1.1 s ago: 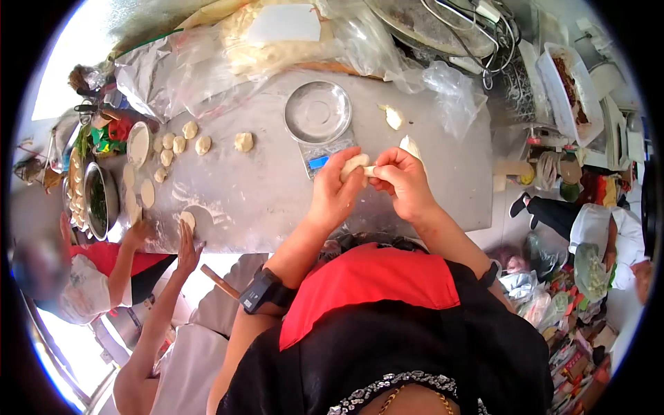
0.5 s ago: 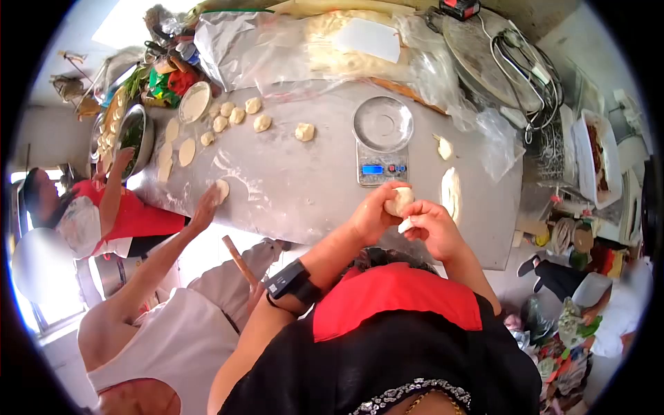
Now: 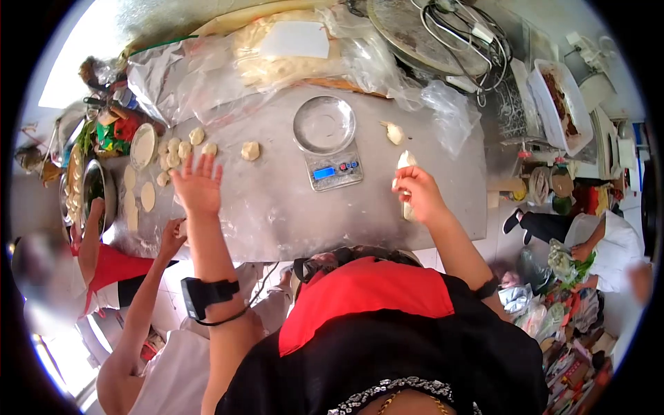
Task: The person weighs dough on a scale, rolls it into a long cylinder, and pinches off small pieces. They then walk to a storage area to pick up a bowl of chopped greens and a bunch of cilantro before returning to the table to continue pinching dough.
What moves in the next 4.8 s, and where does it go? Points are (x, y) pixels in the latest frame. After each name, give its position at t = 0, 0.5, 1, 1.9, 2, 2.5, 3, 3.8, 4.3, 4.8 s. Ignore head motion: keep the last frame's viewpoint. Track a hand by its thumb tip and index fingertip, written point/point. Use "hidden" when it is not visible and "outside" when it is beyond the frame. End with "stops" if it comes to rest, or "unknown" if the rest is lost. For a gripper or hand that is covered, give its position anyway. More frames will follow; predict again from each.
round dough ball: (252, 173) (173, 160) stops
lump of dough: (394, 133) (387, 128) (377, 184) (350, 179) (349, 181) (351, 191) (338, 161) (319, 119) stops
small dough scrap: hidden hidden hidden hidden hidden hidden (366, 239) (390, 242) hidden hidden
left hand: (178, 170)/(197, 155) (270, 156)/(282, 154) (371, 163)/(377, 163) (353, 183)/(347, 166) (358, 181)/(353, 170) (357, 188)/(344, 174) (339, 182)/(333, 178) (284, 188)/(289, 185) (277, 183)/(282, 181) (318, 123)/(306, 105)
right hand: (399, 179)/(398, 177) (388, 134)/(388, 123) (376, 171)/(374, 167) (362, 187)/(359, 174) (358, 186)/(357, 173) (358, 198)/(357, 193) (369, 231)/(369, 226) (394, 228)/(388, 216) (380, 211)/(375, 198) (376, 161)/(383, 160)

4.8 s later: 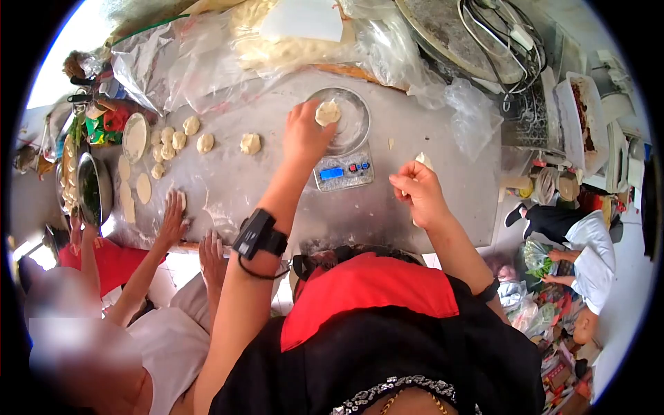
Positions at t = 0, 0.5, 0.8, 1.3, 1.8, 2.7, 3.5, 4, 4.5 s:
lump of dough: (328, 112) (347, 155) (351, 168) (335, 127) (335, 127) (335, 127) (356, 180) (220, 168) hidden
small dough scrap: hidden hidden hidden (408, 196) (461, 204) hidden (407, 159) (407, 159) hidden
left hand: (328, 124)/(315, 102) (340, 164)/(350, 138) (350, 176)/(358, 148) (318, 119)/(324, 114) (294, 181)/(296, 176) (317, 130)/(312, 121) (357, 186)/(360, 161) (217, 164)/(230, 153) (262, 149)/(262, 137)
right hand: (394, 179)/(401, 178) (368, 152)/(366, 152) (371, 172)/(370, 170) (429, 202)/(426, 197) (469, 204)/(466, 199) (424, 167)/(420, 154) (373, 184)/(374, 182) (412, 230)/(409, 220) (430, 179)/(430, 175)

